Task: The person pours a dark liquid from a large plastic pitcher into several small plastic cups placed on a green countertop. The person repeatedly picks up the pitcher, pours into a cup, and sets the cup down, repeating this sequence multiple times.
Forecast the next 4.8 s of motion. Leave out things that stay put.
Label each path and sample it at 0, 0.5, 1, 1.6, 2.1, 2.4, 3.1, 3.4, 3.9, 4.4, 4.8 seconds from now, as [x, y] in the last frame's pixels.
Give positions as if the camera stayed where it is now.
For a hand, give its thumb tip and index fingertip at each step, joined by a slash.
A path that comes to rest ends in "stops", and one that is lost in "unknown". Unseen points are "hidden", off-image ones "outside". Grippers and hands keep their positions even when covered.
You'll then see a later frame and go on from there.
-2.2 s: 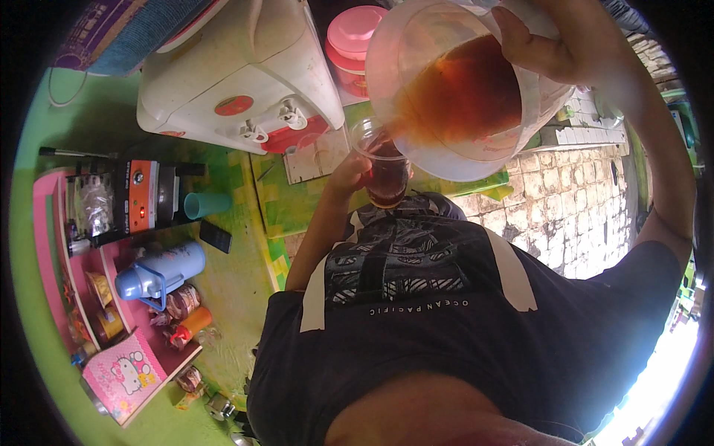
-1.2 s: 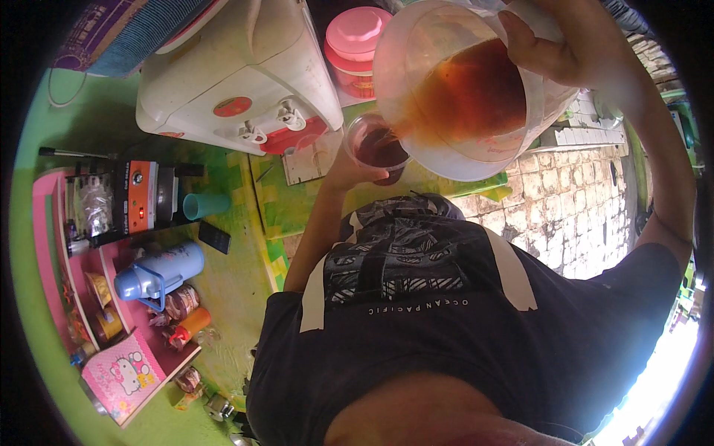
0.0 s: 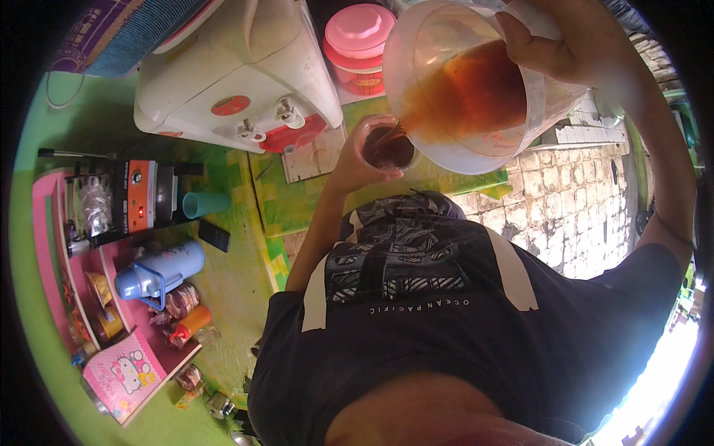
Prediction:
large translucent plastic pitcher: [475, 86] [476, 86] [474, 99] [471, 144] [450, 125] stops
clear plastic cup: [387, 147] [389, 146] [383, 144] [381, 147] [358, 153] [301, 180] [236, 321] [236, 336] [246, 329] [249, 318] [249, 319]
left hand: [401, 177]/[388, 120] [405, 177]/[387, 117] [400, 176]/[380, 116] [392, 176]/[369, 126] [375, 175]/[342, 133] [341, 190]/[292, 160] [275, 297]/[231, 293] [264, 311]/[235, 319] [262, 312]/[245, 319] [266, 302]/[253, 311] [296, 301]/[291, 305]
right hand: [514, 29]/[547, 29] [520, 29]/[547, 28] [540, 50]/[544, 46] [520, 153]/[512, 156] [468, 158]/[474, 155] [391, 159]/[393, 133] [275, 308]/[237, 288] [262, 320]/[234, 314] [265, 313]/[245, 311] [266, 301]/[246, 297] [288, 277]/[283, 272]

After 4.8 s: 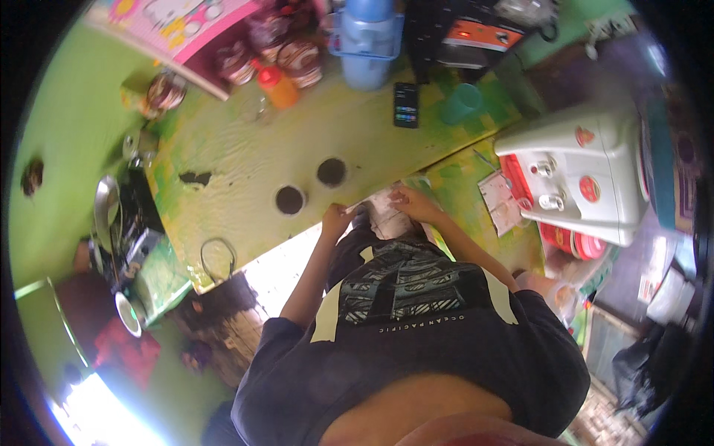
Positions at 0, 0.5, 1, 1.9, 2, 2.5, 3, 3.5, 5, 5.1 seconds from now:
large translucent plastic pitcher: [554, 299] [554, 299] [554, 299] [554, 299] [554, 299] [546, 297] [541, 292] [562, 312] [572, 325] [573, 325]
clear plastic cup: [517, 209] [517, 209] [504, 206] [513, 219] [513, 220] [516, 222] [529, 244] [545, 269] [555, 292] [554, 293]
left hand: [355, 214]/[341, 207] [448, 206]/[442, 187] [480, 212]/[491, 181] [490, 219]/[494, 200] [490, 219]/[495, 201] [492, 221]/[501, 208] [506, 243]/[517, 223] [513, 268]/[532, 249] [525, 291]/[545, 274] [525, 292]/[545, 275]
right hand: [392, 206]/[391, 196] [462, 244]/[466, 232] [542, 309]/[554, 322] [528, 317]/[538, 321] [530, 317]/[539, 321] [525, 322]/[512, 310] [528, 324]/[526, 315] [550, 334]/[553, 332] [564, 335]/[577, 332] [565, 335]/[578, 331]

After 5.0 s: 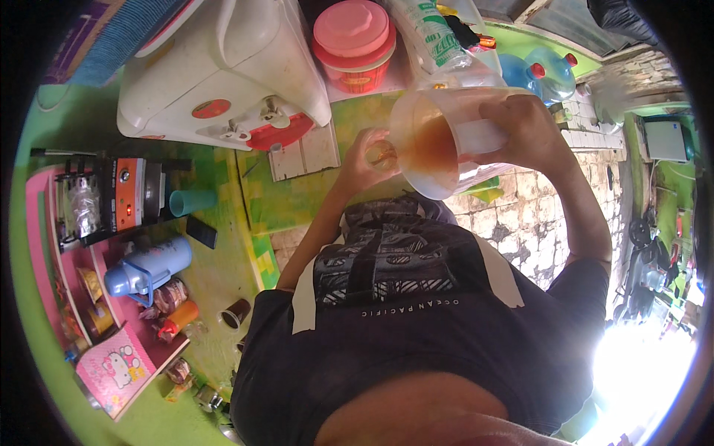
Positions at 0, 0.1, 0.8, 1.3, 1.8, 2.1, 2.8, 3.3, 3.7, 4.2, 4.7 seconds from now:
large translucent plastic pitcher: [448, 140] [450, 138] [451, 135] [453, 133] [454, 132] [453, 130] [440, 132] [436, 134] [415, 127] stops
clear plastic cup: [382, 154] [382, 155] [382, 154] [382, 153] [383, 154] [383, 153] [374, 153] [345, 159] [317, 178] [268, 222] [244, 344]
left hand: [398, 170]/[384, 131] [399, 171]/[385, 132] [400, 171]/[385, 130] [399, 170]/[384, 131] [400, 172]/[384, 132] [399, 171]/[383, 131] [396, 171]/[374, 131] [365, 169]/[338, 142] [337, 183]/[305, 164] [288, 218]/[251, 216] [252, 333]/[228, 345]
right hand: [467, 158]/[483, 118] [467, 157]/[482, 115] [466, 151]/[485, 112] [467, 151]/[488, 112] [466, 151]/[484, 111] [473, 157]/[480, 110] [482, 143]/[500, 115] [471, 145]/[472, 141] [449, 156]/[460, 149] [401, 210]/[404, 203] [309, 241]/[305, 233]

